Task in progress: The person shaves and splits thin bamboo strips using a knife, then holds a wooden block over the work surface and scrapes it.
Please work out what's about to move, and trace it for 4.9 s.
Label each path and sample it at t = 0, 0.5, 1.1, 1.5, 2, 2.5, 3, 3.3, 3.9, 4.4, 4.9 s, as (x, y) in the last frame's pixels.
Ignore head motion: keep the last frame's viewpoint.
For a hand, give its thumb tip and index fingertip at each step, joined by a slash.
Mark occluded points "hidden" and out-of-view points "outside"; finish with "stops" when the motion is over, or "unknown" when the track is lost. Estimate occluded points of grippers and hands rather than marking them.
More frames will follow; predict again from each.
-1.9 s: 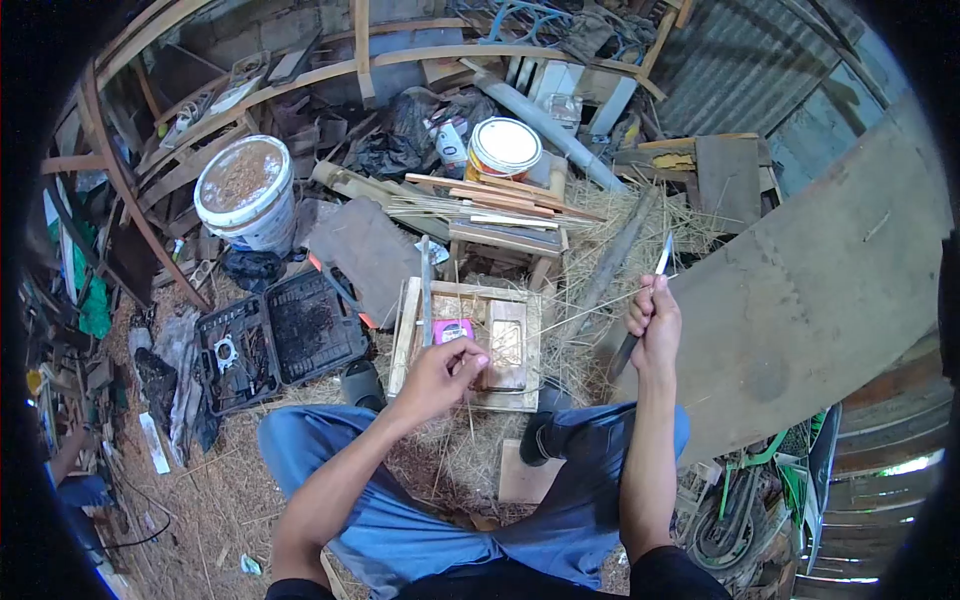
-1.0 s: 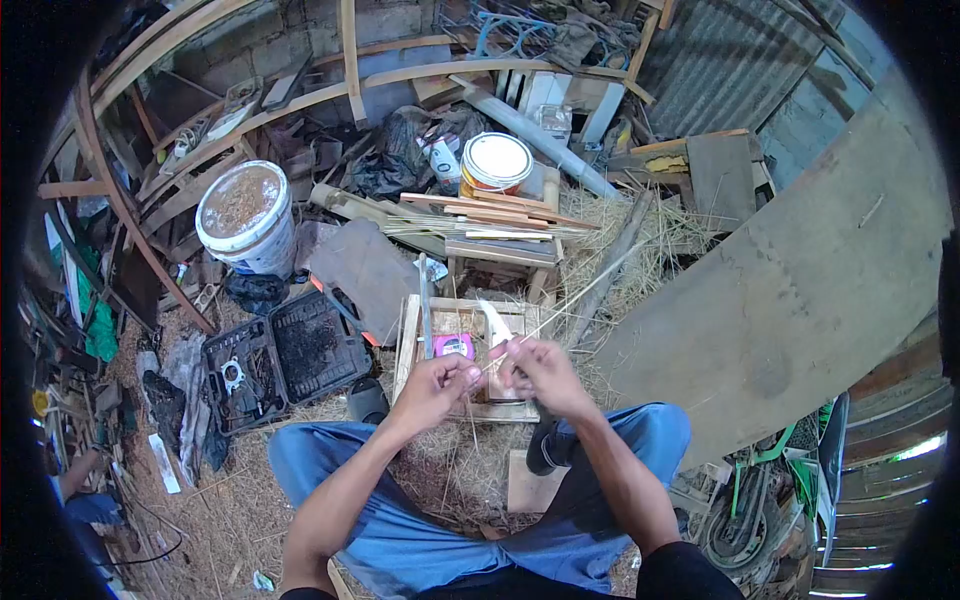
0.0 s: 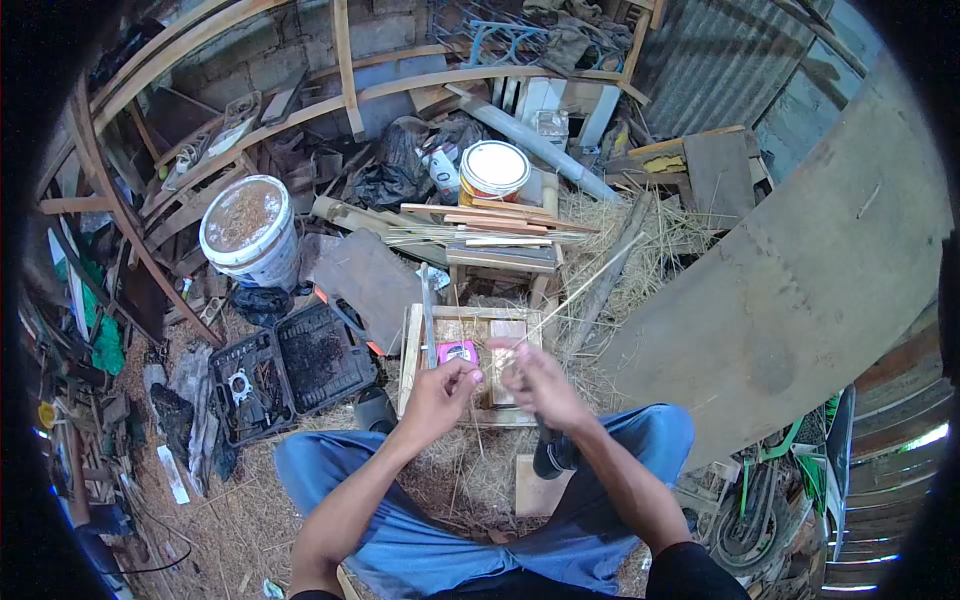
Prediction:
knife with dark handle: (534, 390) (560, 358) (644, 336) (551, 365) (626, 342) (533, 352) (621, 343) (535, 378) (647, 317) (502, 360) (503, 382)
thin bamboo strip: (558, 309) (561, 329) (493, 290) (543, 329) (494, 290) (549, 324) (504, 305) (554, 323) (422, 297) (414, 272) (406, 328)
left hand: (477, 371)/(477, 373) (467, 376)/(465, 376) (412, 354)/(411, 359) (458, 372)/(458, 375) (406, 354)/(407, 360) (458, 368)/(458, 373) (410, 360)/(411, 368) (462, 364)/(464, 363) (375, 343)/(380, 354) (462, 339)/(463, 335) (389, 309)/(388, 304)
right hand: (513, 348)/(492, 351) (549, 321)/(534, 336) (645, 300)/(636, 283) (531, 328)/(518, 336) (628, 295)/(614, 288) (521, 329)/(510, 342) (626, 291)/(613, 290) (511, 333)/(497, 342) (655, 276)/(638, 286) (489, 372)/(490, 366) (497, 393)/(492, 395)

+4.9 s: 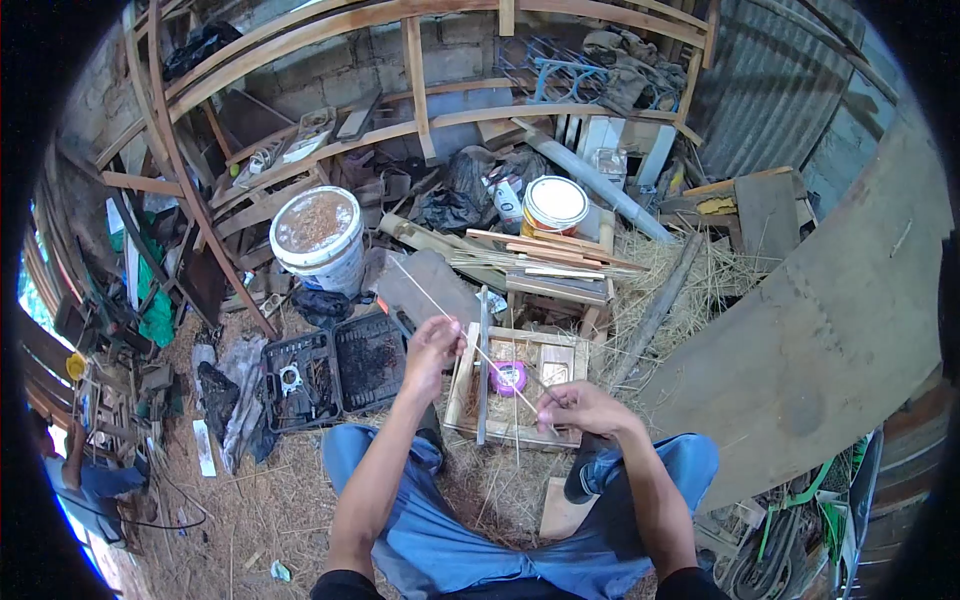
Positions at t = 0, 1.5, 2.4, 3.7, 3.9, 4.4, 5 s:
knife with dark handle: (547, 394) (553, 384) (562, 361) (567, 401) (563, 399) (563, 403) (594, 357)
thin bamboo strip: (466, 337) (555, 457) (540, 434) (562, 471) (565, 468) (584, 454) (540, 450)
left hand: (453, 319)/(452, 315) (547, 427)/(558, 421) (544, 403)/(551, 402) (546, 396)/(560, 394) (548, 389)/(561, 389) (561, 398)/(574, 399) (541, 382)/(550, 387)
right hand: (541, 403)/(536, 405) (550, 364)/(528, 368) (555, 339)/(546, 351) (548, 366)/(541, 379) (551, 365)/(548, 380) (559, 371)/(545, 381) (593, 321)/(580, 324)

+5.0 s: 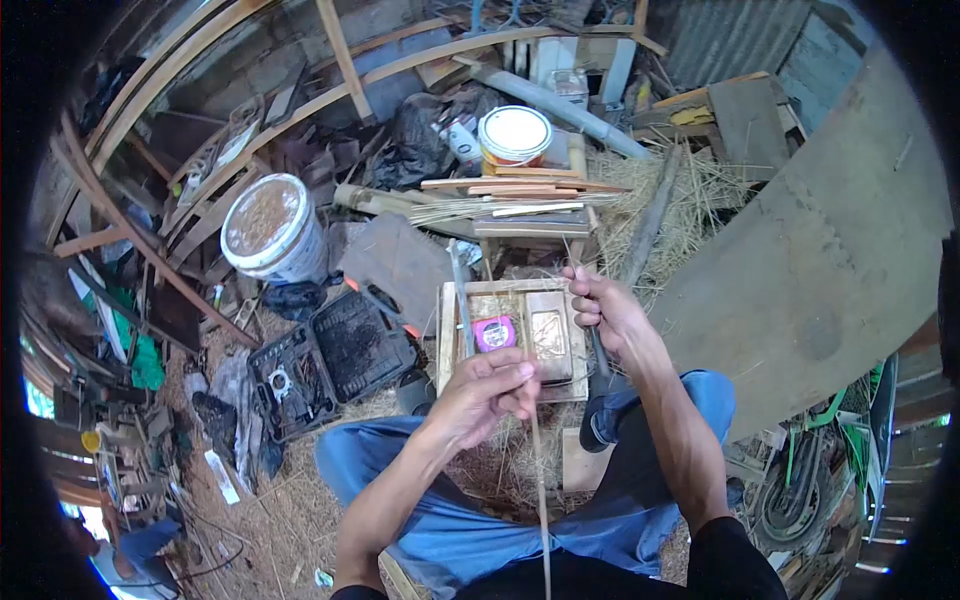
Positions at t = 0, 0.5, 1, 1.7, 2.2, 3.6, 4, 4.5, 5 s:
knife with dark handle: (586, 307) (552, 328) (581, 299) (600, 288) (551, 325) (557, 327) (576, 310) (555, 326) (560, 320)
thin bamboo strip: (537, 442) (465, 403) (469, 440) (454, 435) (475, 445) (462, 439) (472, 469) (464, 443) (460, 451)
left hand: (524, 360)/(537, 362) (509, 330)/(521, 335) (513, 335)/(523, 340) (511, 340)/(517, 343) (527, 340)/(530, 343) (509, 334)/(514, 338) (524, 351)/(522, 359) (520, 348)/(519, 353) (502, 338)/(501, 343)
right hand: (578, 266)/(563, 271) (540, 307)/(525, 312) (572, 276)/(556, 278) (590, 262)/(575, 268) (539, 298)/(524, 306) (544, 301)/(535, 315) (563, 281)/(552, 292) (543, 298)/(528, 307) (549, 293)/(533, 300)

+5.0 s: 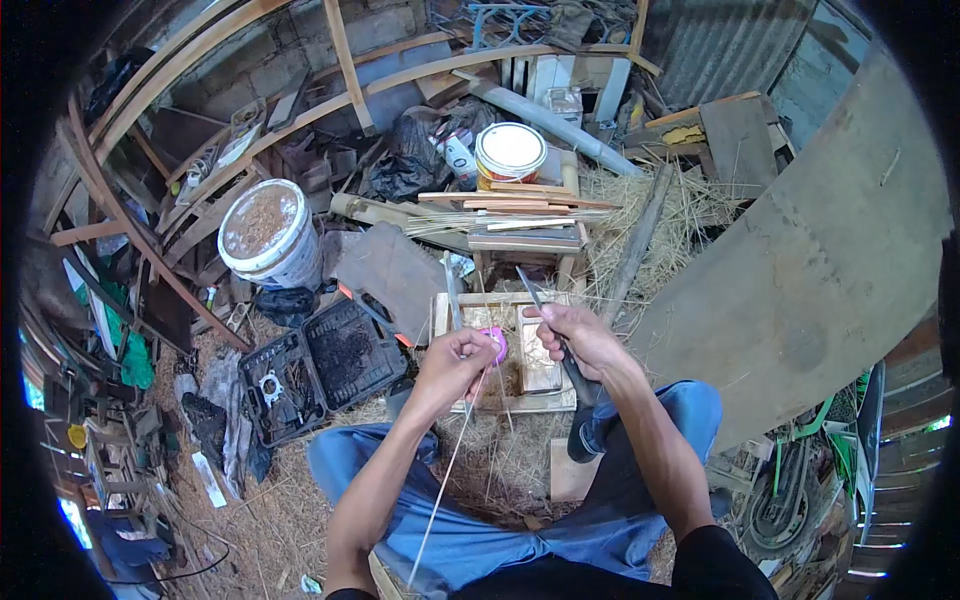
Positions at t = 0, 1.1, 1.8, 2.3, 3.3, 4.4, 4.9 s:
knife with dark handle: (552, 330) (539, 313) (536, 343) (539, 340) (538, 337) (551, 303) (544, 307)
thin bamboo strip: (454, 453) (458, 434) (498, 451) (479, 444) (496, 454) (466, 410) (453, 422)
left hand: (496, 345)/(495, 350) (514, 340)/(515, 339) (522, 339)/(528, 354) (513, 331)/(523, 337) (522, 334)/(525, 347) (510, 313)/(510, 313) (520, 313)/(517, 308)
right hand: (542, 303)/(526, 311) (529, 299)/(524, 313) (525, 325)/(524, 339) (527, 321)/(519, 330) (524, 313)/(518, 324) (543, 289)/(528, 286) (533, 293)/(528, 300)

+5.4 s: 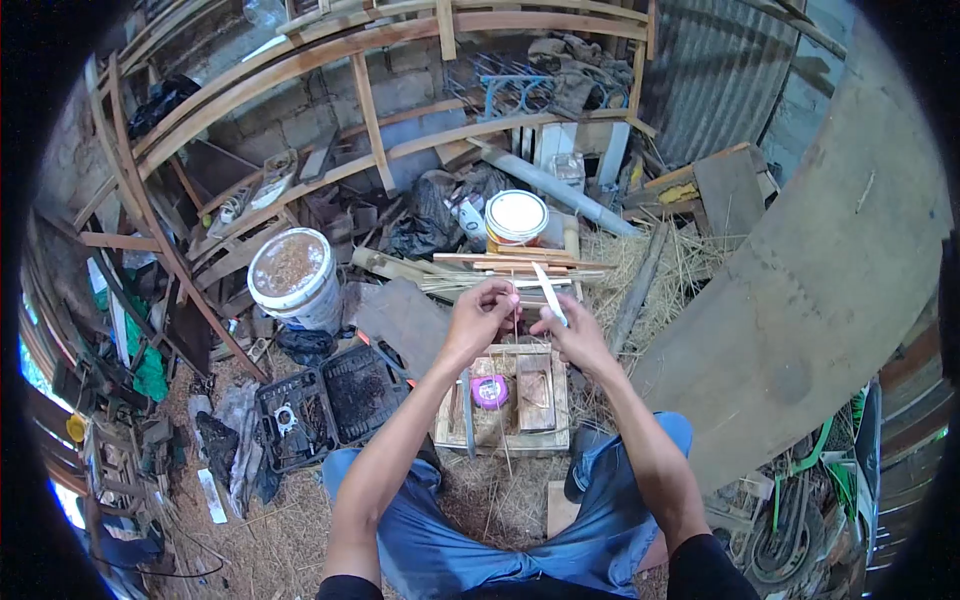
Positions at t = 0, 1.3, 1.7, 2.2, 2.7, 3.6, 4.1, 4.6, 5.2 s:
knife with dark handle: (559, 315) (518, 339) (534, 338) (614, 309) (577, 303) hidden hidden (518, 312) (503, 325)
thin bamboo strip: (516, 322) (590, 295) (586, 307) (500, 318) (476, 311) (509, 272) (524, 275) hidden hidden
left hand: (517, 295)/(517, 290) (491, 341)/(496, 347) (473, 348)/(481, 341) (395, 337)/(402, 329) (395, 321)/(399, 316) (468, 273)/(470, 268) (492, 273)/(492, 272) (488, 331)/(480, 330) (491, 331)/(485, 333)
right hand: (545, 309)/(541, 305) (518, 330)/(505, 325) (535, 321)/(522, 326) (613, 293)/(601, 295) (560, 309)/(555, 298) (559, 273)/(556, 269) (559, 271)/(560, 269) (514, 312)/(512, 315) (496, 330)/(501, 330)

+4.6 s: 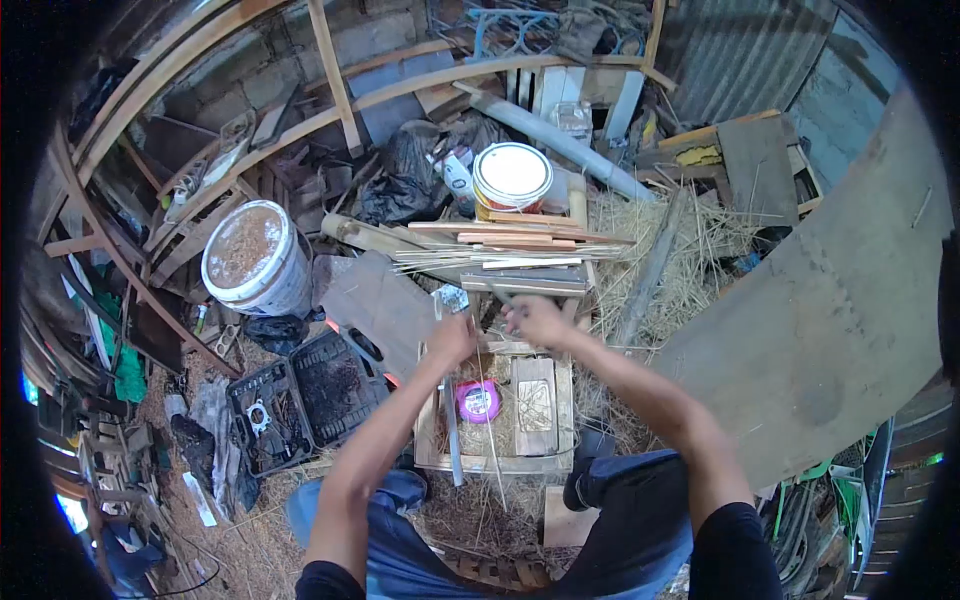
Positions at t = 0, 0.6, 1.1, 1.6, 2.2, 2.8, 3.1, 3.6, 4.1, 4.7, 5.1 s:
knife with dark handle: (514, 307) (495, 331) (602, 299) (516, 346) (568, 339) (528, 402) (532, 390) (539, 365) (547, 335) (574, 385) (569, 377)
thin bamboo strip: (487, 417) (488, 408) (524, 329) (493, 370) hidden hidden hidden hidden hidden hidden hidden
wide grey bamboo slat: (450, 408) (450, 408) (450, 408) (450, 408) (442, 392) (402, 356) (419, 366) (377, 362) (407, 378) (454, 404) (461, 394)
wooden block: (534, 405) (534, 405) (534, 405) (534, 405) (534, 405) (534, 405) (533, 414) (443, 365) (455, 380) stops
left hand: (476, 327)/(466, 324) (478, 335)/(472, 335) (483, 393)/(484, 385) (481, 366)/(484, 372) (447, 391)/(442, 390) (415, 367)/(405, 364) (421, 379)/(402, 362) (380, 365)/(371, 356) (423, 390)/(413, 373) (469, 416)/(449, 408) (473, 415)/(455, 400)
right hand: (509, 309)/(506, 310) (485, 339)/(492, 335) (565, 307)/(563, 313) (495, 352)/(497, 351) (567, 346)/(573, 338) (505, 418)/(540, 392) (514, 416)/(548, 405) (454, 372)/(456, 327) (541, 336)/(540, 332) (573, 394)/(564, 369) (577, 382)/(572, 359)

